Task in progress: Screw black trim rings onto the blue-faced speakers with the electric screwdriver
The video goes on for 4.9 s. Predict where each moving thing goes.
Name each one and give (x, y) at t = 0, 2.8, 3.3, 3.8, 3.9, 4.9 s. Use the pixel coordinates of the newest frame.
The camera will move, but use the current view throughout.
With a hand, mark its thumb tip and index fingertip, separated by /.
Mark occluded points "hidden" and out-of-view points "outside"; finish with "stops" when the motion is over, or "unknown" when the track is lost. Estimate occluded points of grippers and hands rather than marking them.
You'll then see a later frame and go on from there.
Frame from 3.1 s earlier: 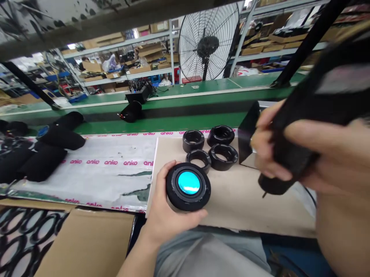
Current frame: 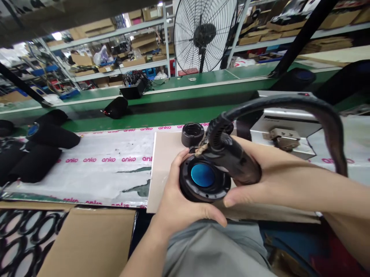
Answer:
black electric screwdriver: (234, 158) (234, 156) (237, 166) (239, 176) (242, 179) (368, 105)
blue-faced black speaker: (202, 178) (204, 178) (205, 180) (204, 180) (205, 183) (230, 185)
black trim ring: (205, 178) (205, 178) (206, 180) (205, 180) (206, 183) (226, 186)
left hand: (240, 230)/(187, 149) (239, 231)/(191, 158) (242, 231)/(185, 153) (239, 236)/(187, 152) (239, 251)/(185, 151) (260, 205)/(218, 156)

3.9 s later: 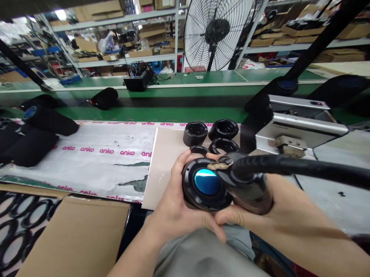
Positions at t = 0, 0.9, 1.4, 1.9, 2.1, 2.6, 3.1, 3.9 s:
black electric screwdriver: (246, 185) outside outside hidden outside hidden hidden outside
blue-faced black speaker: (206, 185) (232, 189) (290, 178) (289, 180) (293, 178) (289, 178) (280, 178) (279, 179)
black trim ring: (207, 184) (232, 189) (291, 179) (289, 180) (294, 179) (290, 178) (281, 178) (280, 179)
left hand: (236, 258)/(187, 150) (261, 212)/(222, 158) (336, 218)/(282, 151) (330, 217)/(291, 150) (338, 221)/(292, 151) (334, 216)/(290, 151) (311, 204)/(276, 151) (310, 206)/(273, 150)

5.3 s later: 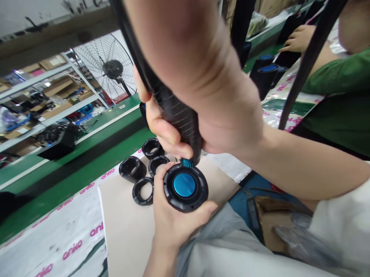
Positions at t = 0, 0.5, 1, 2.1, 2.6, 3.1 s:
black electric screwdriver: hidden (216, 66) (200, 96) hidden hidden (227, 70)
blue-faced black speaker: (185, 186) (183, 188) (188, 184) (181, 181) (177, 185) (181, 181)
black trim ring: (186, 186) (182, 187) (184, 184) (182, 181) (178, 186) (182, 181)
left hand: (215, 193)/(174, 165) (207, 202)/(167, 158) (199, 208)/(199, 157) (211, 205)/(173, 158) (216, 208)/(177, 158) (209, 203)/(174, 160)

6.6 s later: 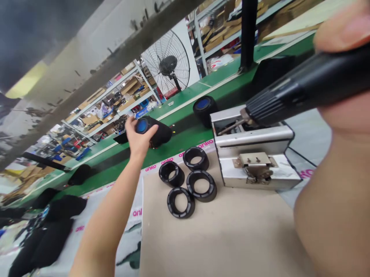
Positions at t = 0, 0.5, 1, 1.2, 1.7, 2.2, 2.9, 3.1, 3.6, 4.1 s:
black electric screwdriver: hidden hidden (177, 154) (206, 169) (207, 180) (212, 190) (207, 153) (198, 148) (190, 156) (173, 168)
blue-faced black speaker: (151, 130) (119, 254) (124, 276) outside outside outside outside (133, 271) (127, 276) (124, 275)
black trim ring: (195, 158) (195, 158) (195, 158) (195, 158) (195, 158) (195, 158) (195, 158) (195, 158) (193, 164) (171, 180)
left hand: (156, 126)/(134, 115) outside/(95, 226) outside/(123, 222) outside/(135, 228) outside/(151, 233) outside/(132, 234) outside/(138, 229) (171, 275)/(146, 224) outside/(147, 221) outside/(151, 215)

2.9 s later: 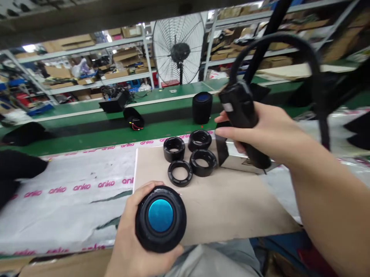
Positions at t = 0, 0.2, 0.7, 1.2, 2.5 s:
black electric screwdriver: (244, 123) (221, 123) (198, 135) (204, 132) hidden
blue-faced black speaker: (161, 218) (171, 209) (176, 206) (181, 203) (187, 209)
black trim ring: (200, 138) (200, 138) (198, 143) (193, 145) hidden
left hand: (170, 232)/(152, 184) (181, 226)/(164, 179) (189, 231)/(170, 175) (201, 232)/(170, 172) (166, 233)/(154, 181)
right hand: (215, 132)/(221, 122) (203, 136)/(210, 123) (201, 146)/(196, 131) (197, 159)/(193, 142) unknown

